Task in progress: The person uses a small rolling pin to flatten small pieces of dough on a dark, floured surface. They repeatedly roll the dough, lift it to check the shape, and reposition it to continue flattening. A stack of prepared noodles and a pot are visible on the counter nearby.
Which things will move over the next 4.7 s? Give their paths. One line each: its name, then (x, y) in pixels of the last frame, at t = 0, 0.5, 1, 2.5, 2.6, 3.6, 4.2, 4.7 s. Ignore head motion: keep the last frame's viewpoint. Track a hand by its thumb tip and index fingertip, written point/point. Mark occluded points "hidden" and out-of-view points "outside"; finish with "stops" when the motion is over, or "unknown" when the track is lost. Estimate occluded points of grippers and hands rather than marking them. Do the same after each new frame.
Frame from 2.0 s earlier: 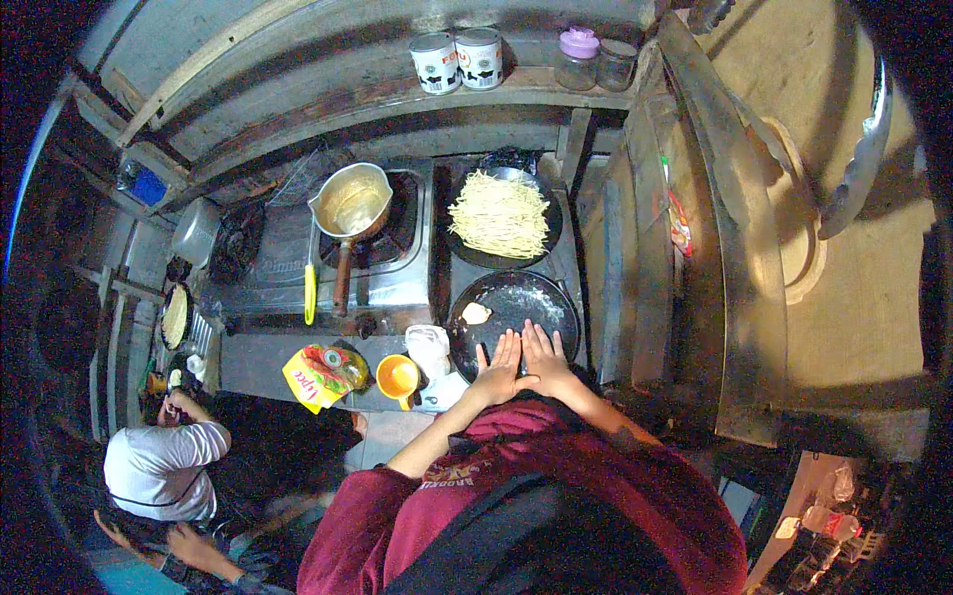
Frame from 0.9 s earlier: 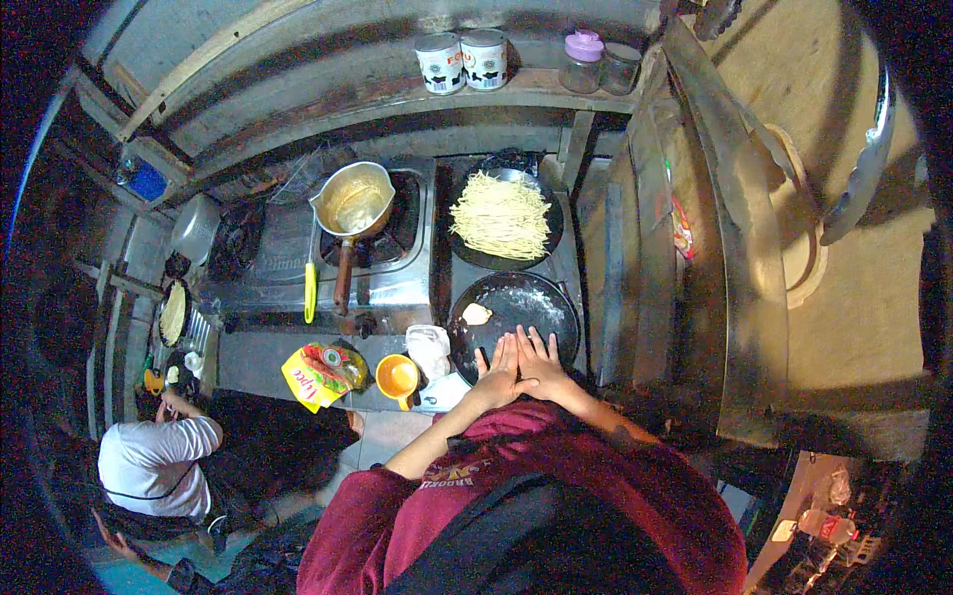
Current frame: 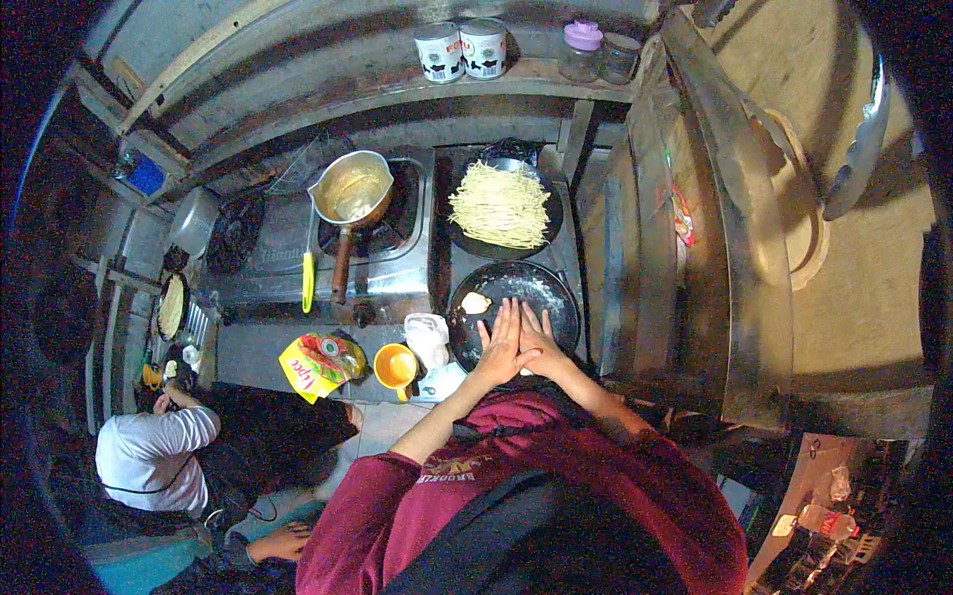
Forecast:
left hand: (542, 353)/(512, 304) (541, 353)/(511, 309) (537, 357)/(506, 314) (535, 356)/(506, 312) (540, 355)/(512, 307) (534, 355)/(506, 306) (544, 369)/(520, 322) (542, 368)/(516, 325)
right hand: (511, 347)/(509, 311) (515, 342)/(513, 307) (518, 352)/(522, 310) (520, 346)/(527, 304) (517, 344)/(521, 306) (517, 352)/(522, 303) (518, 364)/(517, 322) (522, 372)/(527, 322)

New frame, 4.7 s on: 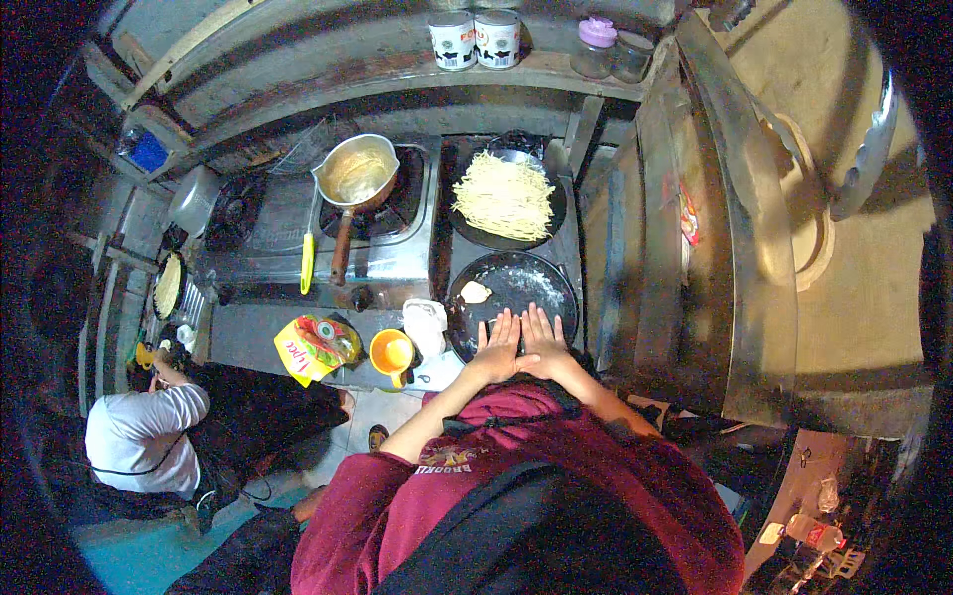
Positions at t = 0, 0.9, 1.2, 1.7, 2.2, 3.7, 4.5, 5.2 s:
left hand: (539, 360)/(514, 316) (535, 349)/(513, 301) (531, 358)/(508, 306) (527, 348)/(506, 299) (529, 349)/(506, 301) (485, 324)/(482, 313) (514, 351)/(493, 313) (510, 347)/(486, 310)
right hand: (518, 363)/(526, 313) (509, 347)/(514, 304) (520, 349)/(515, 305) (517, 346)/(519, 296) (516, 344)/(528, 295) (511, 349)/(521, 306) (512, 357)/(539, 304) (504, 361)/(510, 309)

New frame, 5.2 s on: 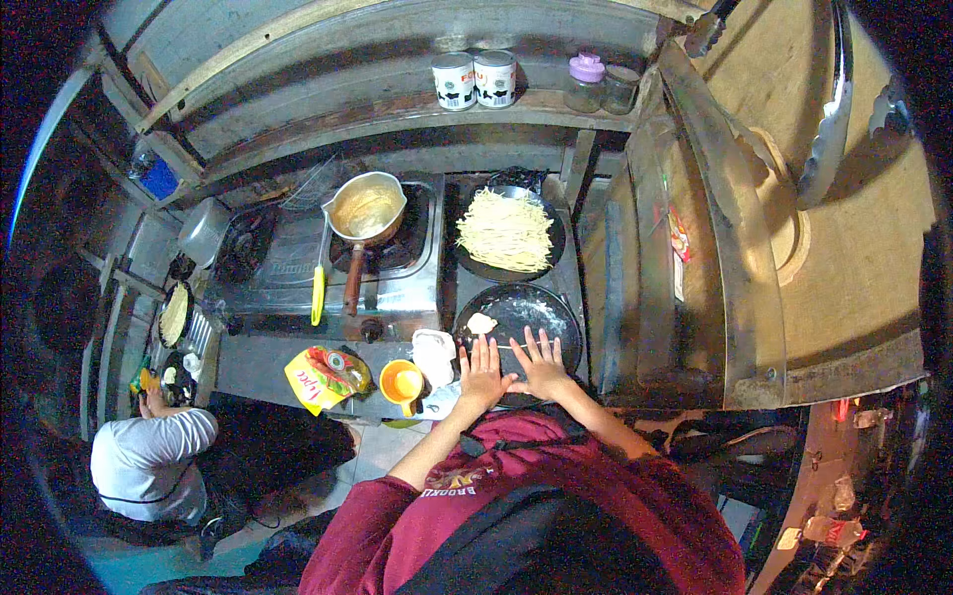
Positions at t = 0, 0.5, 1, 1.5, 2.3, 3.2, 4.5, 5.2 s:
thin dough strand: (508, 347) (510, 342) (515, 349) (520, 363) (506, 235) hidden hidden hidden
right hand: (511, 389)/(515, 338) (515, 377)/(536, 323) (528, 386)/(549, 336) (553, 362)/(555, 356) (540, 245)/(541, 243) (492, 330)/(493, 322) (521, 349)/(523, 344) (513, 377)/(515, 343)

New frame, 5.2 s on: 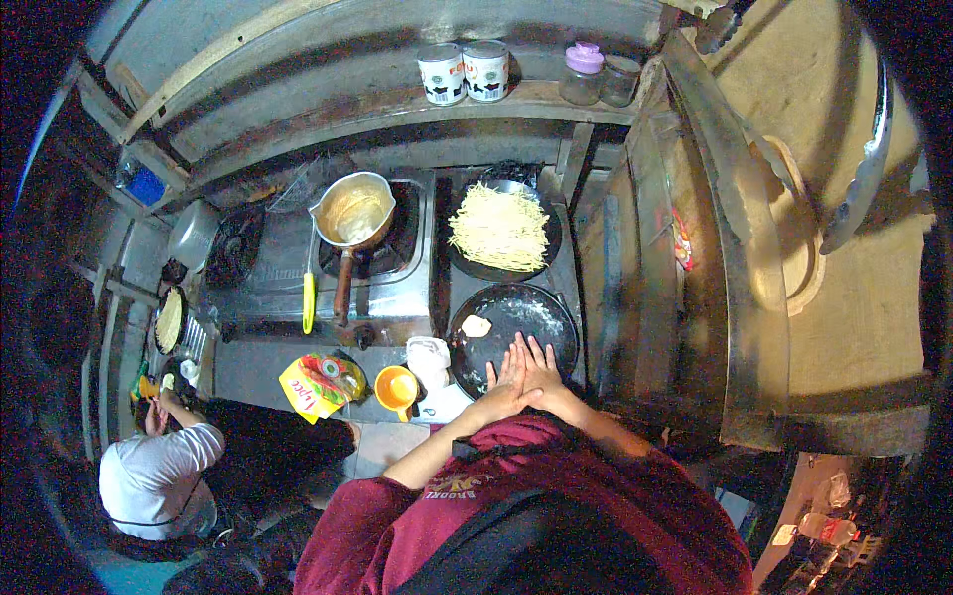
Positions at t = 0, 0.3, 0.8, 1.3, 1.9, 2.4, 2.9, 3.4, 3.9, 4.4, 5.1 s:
left hand: (540, 390)/(518, 347) (538, 382)/(514, 340) (540, 382)/(510, 338) (549, 388)/(524, 339) (541, 393)/(515, 347) (540, 375)/(511, 333) (535, 369)/(510, 325) (535, 374)/(504, 329) (538, 381)/(509, 331) (537, 383)/(514, 335) (508, 345)/(506, 340)
right hand: (509, 378)/(511, 343) (512, 371)/(515, 335) (519, 372)/(523, 335) (516, 360)/(525, 326) (526, 377)/(524, 342) (517, 371)/(523, 331) (515, 359)/(529, 322) (515, 361)/(525, 319) (508, 370)/(509, 332) (519, 371)/(522, 331) (527, 346)/(528, 340)

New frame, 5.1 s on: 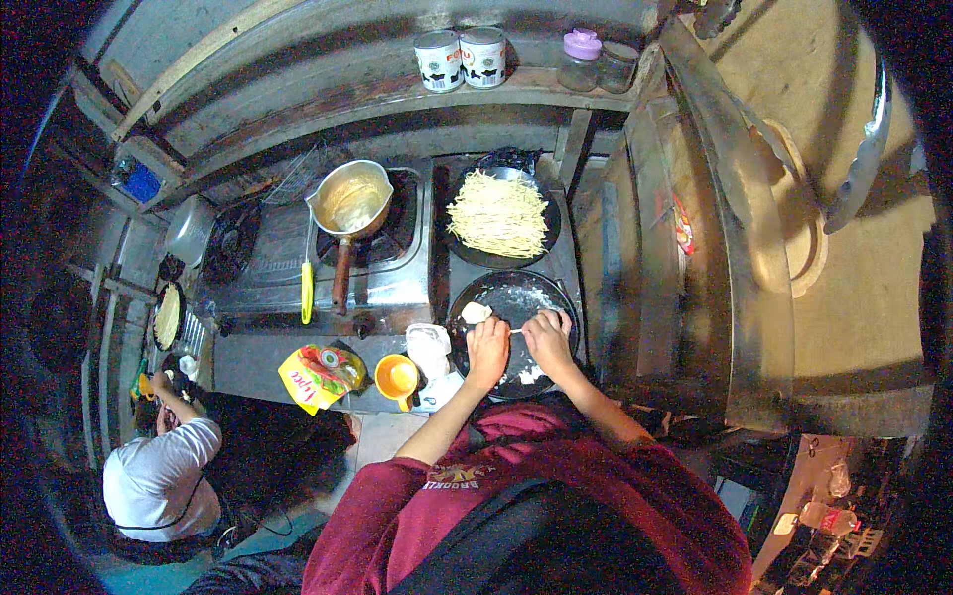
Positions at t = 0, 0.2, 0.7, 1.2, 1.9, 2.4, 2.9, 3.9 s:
left hand: (508, 332)/(506, 326) (509, 337)/(505, 326) (543, 362)/(518, 314) (539, 362)/(510, 315) (541, 358)/(523, 319) (503, 333)/(502, 324) (507, 332)/(505, 325) (536, 362)/(508, 317)
right hand: (526, 332)/(528, 327) (528, 335)/(527, 324) (516, 348)/(517, 311) (520, 356)/(523, 313) (525, 349)/(532, 310) (527, 344)/(540, 311) (532, 332)/(535, 327) (515, 364)/(524, 316)

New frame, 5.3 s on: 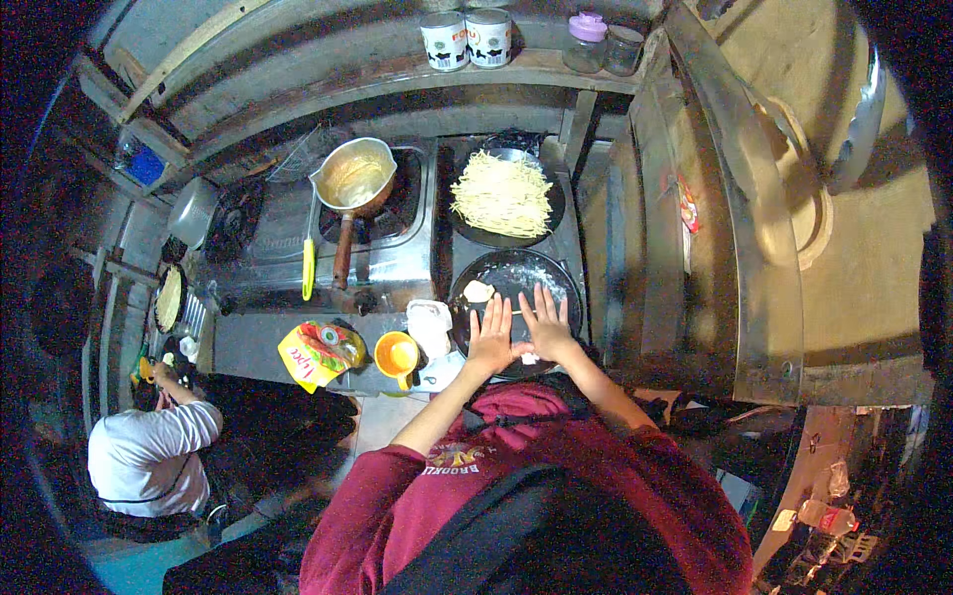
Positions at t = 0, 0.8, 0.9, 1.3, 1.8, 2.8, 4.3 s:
left hand: (533, 351)/(506, 303) (532, 346)/(508, 298) (528, 356)/(504, 309) (528, 346)/(504, 303) (526, 353)/(502, 307) (509, 360)/(475, 318) (484, 300)/(483, 301)
right hand: (524, 350)/(525, 297) (518, 349)/(520, 298) (518, 363)/(523, 309) (518, 348)/(527, 294) (515, 348)/(530, 293) (526, 365)/(552, 310) (550, 292)/(554, 291)

